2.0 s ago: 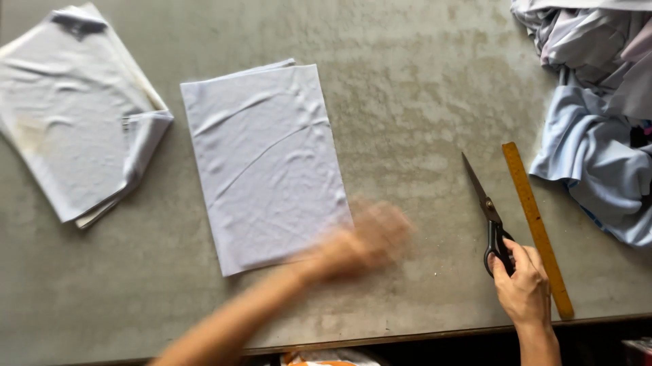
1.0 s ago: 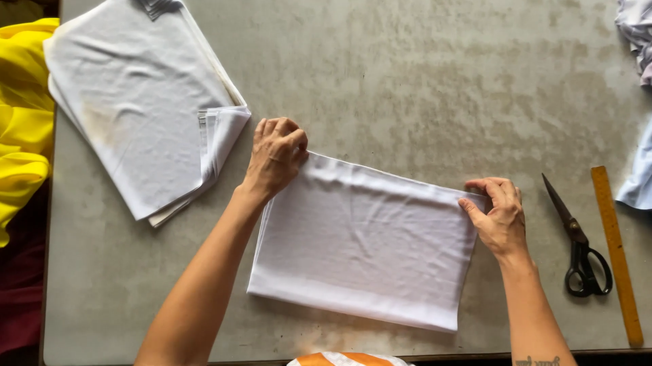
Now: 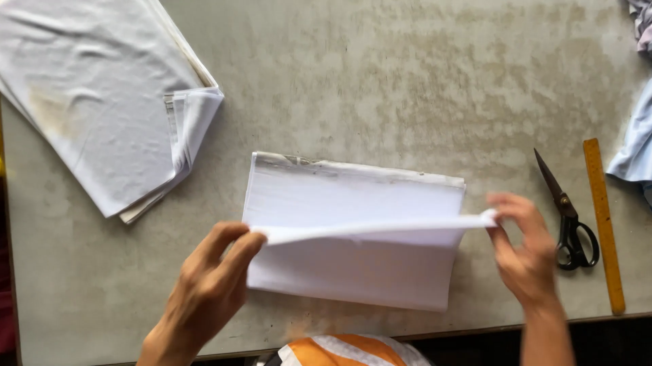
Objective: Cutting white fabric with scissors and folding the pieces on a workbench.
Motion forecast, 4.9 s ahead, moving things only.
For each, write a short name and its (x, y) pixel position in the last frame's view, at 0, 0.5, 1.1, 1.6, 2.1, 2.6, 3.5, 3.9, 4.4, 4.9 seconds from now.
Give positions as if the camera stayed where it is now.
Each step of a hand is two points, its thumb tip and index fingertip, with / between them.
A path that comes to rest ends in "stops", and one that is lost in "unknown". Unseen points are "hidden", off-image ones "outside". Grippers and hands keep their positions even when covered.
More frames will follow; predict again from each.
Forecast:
folded white fabric piece: (357, 234) (356, 245) (348, 229) (344, 184) (339, 179) (326, 181) (330, 176) (326, 184) (314, 224) (313, 247)
black-handled tailor scissors: (566, 210) (566, 210) (566, 210) (566, 210) (566, 210) (566, 210) (557, 211) (499, 296) outside outside
left hand: (247, 247)/(261, 241) (219, 289)/(233, 295) (256, 167)/(255, 157) (320, 215)/(317, 178) (338, 194)/(336, 187) (404, 191)/(393, 199) (386, 246)/(377, 203) (390, 259)/(385, 219) (394, 252)/(387, 217) (394, 273)/(386, 237)
right hand: (489, 228)/(489, 217) (535, 320)/(527, 310) (462, 183)/(466, 177) (435, 220)/(434, 195) (442, 279)/(442, 269) (424, 293)/(429, 281) (547, 250)/(571, 233) (483, 337)/(488, 328) outside outside

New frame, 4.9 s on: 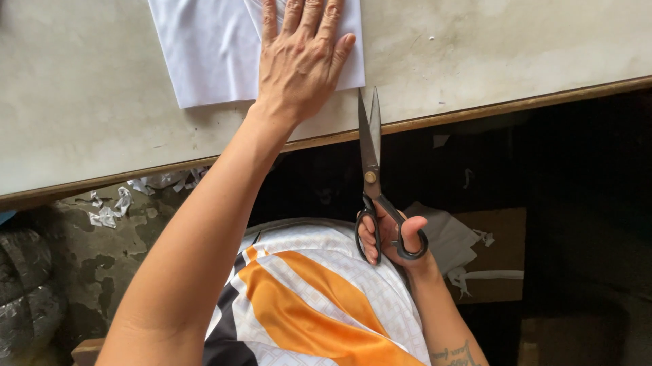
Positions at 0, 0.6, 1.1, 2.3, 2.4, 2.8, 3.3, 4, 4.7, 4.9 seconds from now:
folded white fabric piece: (250, 36) (256, 57) (260, 66) (267, 74) (267, 74) (268, 74) (265, 60) (269, 61) stops
black-handled tailor scissors: (372, 183) (365, 177) (368, 182) (369, 182) (370, 176) (369, 166) (371, 156) (372, 160) (372, 148) (373, 150)
left hand: (354, 36)/outside (352, 81)/(347, 30) (351, 84)/(351, 36) (352, 116)/(351, 67) (352, 119)/(352, 72) (355, 130)/(356, 85) (344, 79)/(340, 24) (345, 105)/(342, 54) (347, 128)/(346, 83) (341, 65)/(341, 22)
right hand: (423, 222)/(371, 229) (418, 215)/(365, 226) (420, 220)/(368, 230) (413, 222)/(372, 231) (421, 217)/(370, 227) (420, 208)/(368, 218) (423, 200)/(371, 211) (413, 202)/(376, 216) (421, 190)/(373, 203) (418, 193)/(374, 206)

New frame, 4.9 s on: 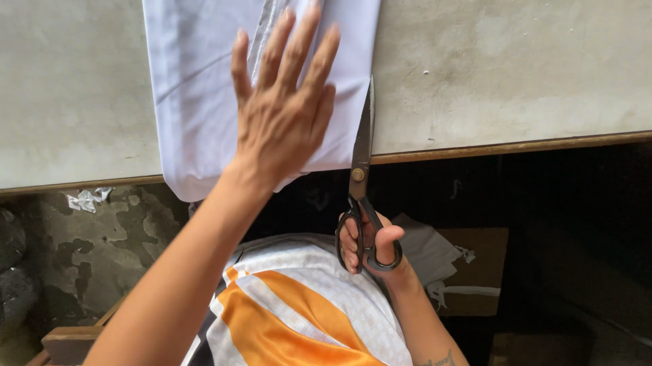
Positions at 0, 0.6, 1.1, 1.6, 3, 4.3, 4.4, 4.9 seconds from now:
folded white fabric piece: (255, 81) (264, 78) (269, 72) (273, 72) (272, 93) outside outside (393, 17)
black-handled tailor scissors: (358, 181) (366, 177) (374, 175) (375, 178) (408, 133) outside stops
left hand: (330, 93)/(332, 49) (334, 118)/(342, 65) (348, 65)/(348, 3) (347, 102)/(354, 45) (339, 140)/(350, 83) outside outside outside
right hand: (400, 232)/(355, 235) (417, 231)/(357, 232) (427, 228)/(367, 231) (417, 232)/(370, 234) (450, 199)/(403, 204) (395, 9)/outside (454, 41)/outside (541, 111)/(526, 80)

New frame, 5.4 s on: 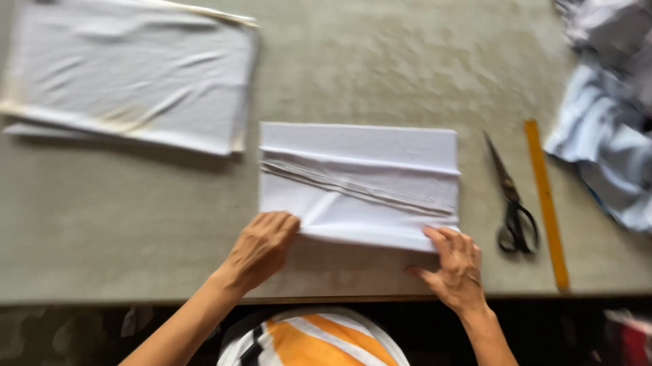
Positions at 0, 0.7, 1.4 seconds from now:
folded white fabric piece: (360, 185) (130, 121) (148, 86)
left hand: (280, 234)/(295, 232) outside (65, 144)/(59, 125)
right hand: (419, 272)/(425, 231) (324, 85)/(314, 75) (239, 162)/(233, 149)

